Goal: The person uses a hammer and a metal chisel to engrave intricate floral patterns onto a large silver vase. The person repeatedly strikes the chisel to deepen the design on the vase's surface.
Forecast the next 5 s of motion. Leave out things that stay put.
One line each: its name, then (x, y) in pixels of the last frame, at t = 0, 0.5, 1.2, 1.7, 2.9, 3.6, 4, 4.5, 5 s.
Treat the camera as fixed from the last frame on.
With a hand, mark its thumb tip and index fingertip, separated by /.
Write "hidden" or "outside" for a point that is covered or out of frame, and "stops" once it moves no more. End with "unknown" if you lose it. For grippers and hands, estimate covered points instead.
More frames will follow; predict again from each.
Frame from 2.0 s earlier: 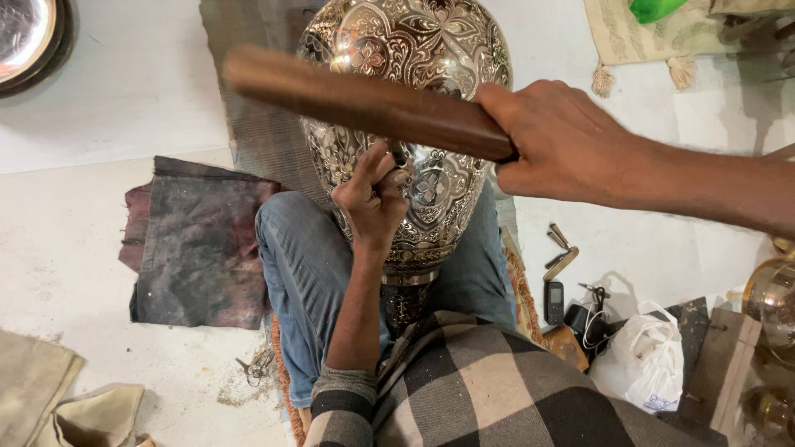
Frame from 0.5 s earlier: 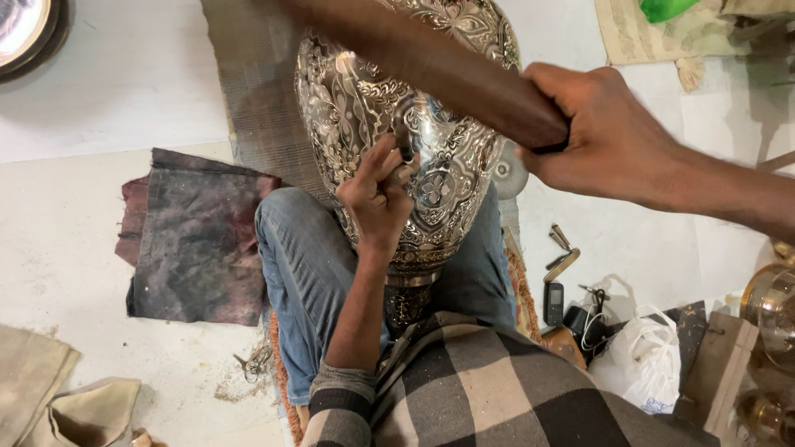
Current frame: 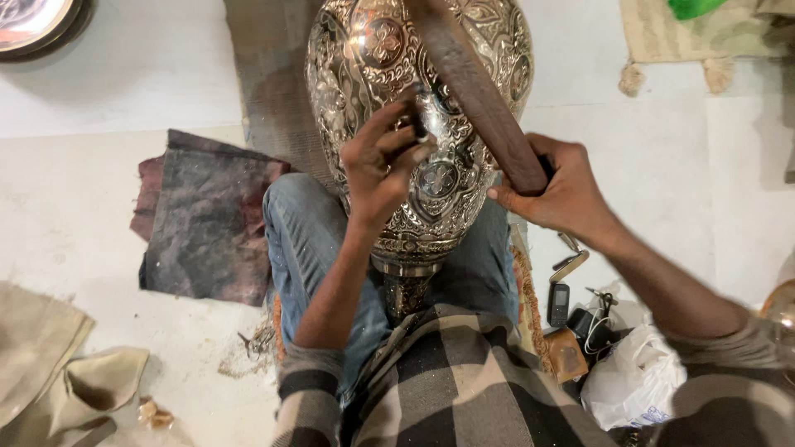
wooden mallet stick: (476, 93) (460, 110) (416, 103) (420, 69) (442, 72) (454, 65) (535, 64) (446, 77) (512, 76)
small metal chisel: (419, 118) (408, 126) (396, 134) (398, 127) (406, 125) (424, 121) (427, 118) (416, 113) (426, 120)
left hand: (421, 145)/(415, 112) (380, 136)/(402, 103) (364, 142)/(395, 100) (368, 140)/(399, 100) (380, 136)/(411, 102) (382, 130)/(425, 97) (384, 131)/(425, 96) (383, 128)/(420, 89) (386, 127)/(425, 101)
right hand: (492, 195)/(498, 167) (503, 199)/(510, 165) (529, 164)/(532, 134) (520, 166)/(520, 136) (515, 169)/(526, 146) (519, 168)/(521, 137) (526, 142)/(534, 115) (500, 179)/(504, 156) (494, 171)/(505, 148)

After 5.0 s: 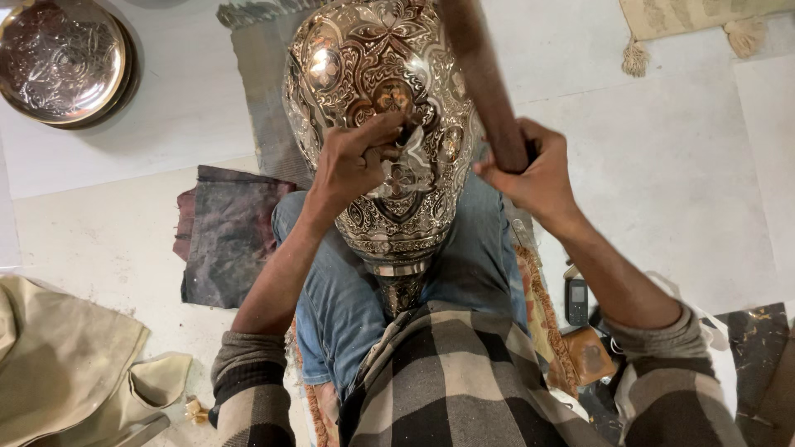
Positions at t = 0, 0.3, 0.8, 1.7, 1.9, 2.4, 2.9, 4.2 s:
wooden mallet stick: (482, 77) (420, 75) (426, 73) (440, 82) (434, 102) (454, 92) (453, 110) (445, 109)
left hand: (372, 140)/(403, 112) (362, 147)/(396, 109) (362, 150)/(398, 111) (366, 141)/(401, 113) (366, 146)/(399, 114) (382, 151)/(405, 119) (377, 159)/(409, 123) (382, 131)/(408, 123)
right hand: (477, 169)/(488, 146) (489, 160)/(492, 139) (491, 162)/(493, 142) (494, 172)/(493, 149) (499, 183)/(498, 154) (491, 183)/(489, 157) (494, 193)/(495, 172) (498, 199)/(506, 177)

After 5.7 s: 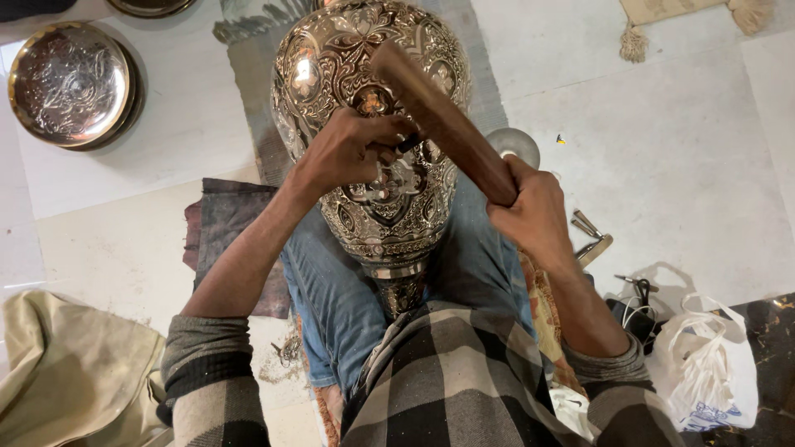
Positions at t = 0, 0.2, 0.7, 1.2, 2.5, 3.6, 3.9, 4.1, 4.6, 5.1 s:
wooden mallet stick: (445, 124) (449, 123) (452, 139) (494, 136) (470, 158) (484, 149) (503, 180) (502, 175) (588, 142) (569, 136)
small metal chisel: (410, 142) (411, 142) (409, 151) (414, 152) (423, 156) (439, 132) (449, 124) (452, 134) (456, 144) (454, 149)
left hand: (373, 146)/(414, 124) (372, 145)/(416, 128) (375, 145)/(416, 139) (376, 150)/(414, 139) (396, 148)/(432, 148) (404, 144)/(439, 122) (414, 137)/(448, 108) (417, 148)/(451, 118) (414, 149)/(456, 131) (413, 150)/(452, 134)
right hand: (489, 204)/(495, 181) (490, 207)/(494, 177) (489, 215)/(496, 179) (484, 207)/(489, 193) (474, 225)/(487, 216) (481, 230)/(486, 219) (465, 251)/(477, 237) (465, 251)/(479, 238) (495, 222)/(509, 213) (497, 217)/(509, 209)

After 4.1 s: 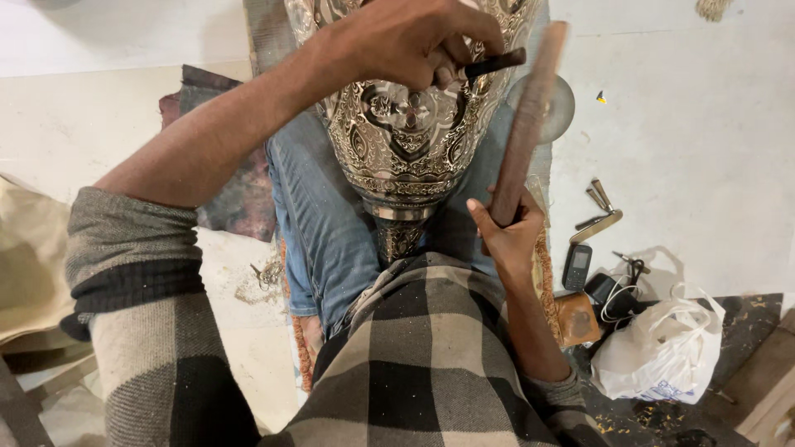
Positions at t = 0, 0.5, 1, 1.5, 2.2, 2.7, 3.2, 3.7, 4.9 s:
wooden mallet stick: (529, 127) (642, 104) (624, 94) (556, 93) (640, 102) (534, 166) (573, 101) (619, 112) (528, 160)
small metal chisel: (492, 65) (493, 79) (489, 84) (486, 93) (484, 99) (486, 105) (485, 107) (491, 105) (436, 33)
left hand: (447, 75)/(497, 44) (443, 76)/(498, 62) (441, 76)/(492, 65) (444, 77)/(489, 75) (446, 72)/(486, 83) (448, 76)/(487, 89) (453, 76)/(489, 90) (454, 77)/(494, 91) (422, 71)/(440, 22)
right hand: (471, 203)/(488, 192) (512, 178)/(529, 171) (516, 172)/(531, 166) (495, 185)/(508, 168) (505, 170)/(518, 170) (501, 175)/(520, 149) (498, 177)/(513, 170) (496, 175)/(509, 174) (476, 229)/(492, 214)

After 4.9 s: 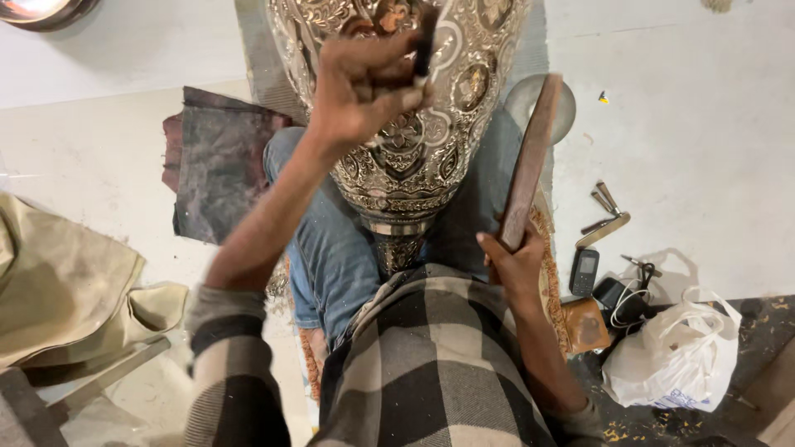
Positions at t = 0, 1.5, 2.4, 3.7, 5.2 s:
wooden mallet stick: (530, 164) (409, 81) (446, 52) (438, 55) (505, 43)
small metal chisel: (425, 47) (405, 114) (407, 99) (416, 105) (413, 91)
left hand: (414, 85)/(428, 37) (380, 117)/(397, 82) (375, 120)/(398, 77) (374, 119)/(410, 84) (378, 109)/(405, 69)
right hand: (479, 235)/(496, 219) (546, 163)/(540, 118) (509, 134)/(514, 90) (523, 155)/(526, 119) (520, 133)/(538, 99)

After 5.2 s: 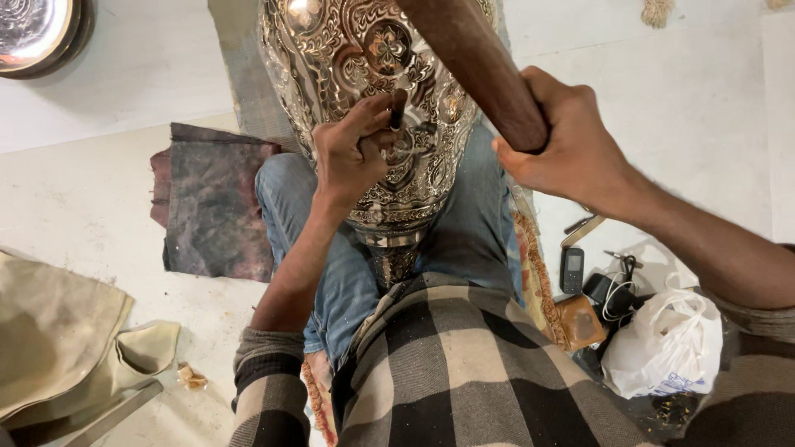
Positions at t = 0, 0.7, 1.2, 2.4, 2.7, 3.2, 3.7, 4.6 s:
wooden mallet stick: (478, 62) (407, 63) (406, 62) (442, 27) (394, 42) (394, 36) (396, 52) (417, 40)
small metal chisel: (396, 112) (384, 103) (395, 103) (391, 99) (392, 98) (395, 96) (399, 101) (339, 85)
left hand: (364, 132)/(387, 93) (365, 114)/(383, 80) (364, 122)/(384, 74) (363, 118)/(385, 72) (361, 121)/(386, 72) (365, 118)/(387, 68) (367, 118)/(391, 68) (364, 111)/(338, 67)
right hand: (500, 141)/(513, 109) (497, 154)/(497, 126) (514, 149)/(509, 113) (497, 107)/(495, 74) (496, 131)/(496, 93) (501, 127)/(497, 98) (505, 133)/(507, 94) (474, 138)/(484, 105)

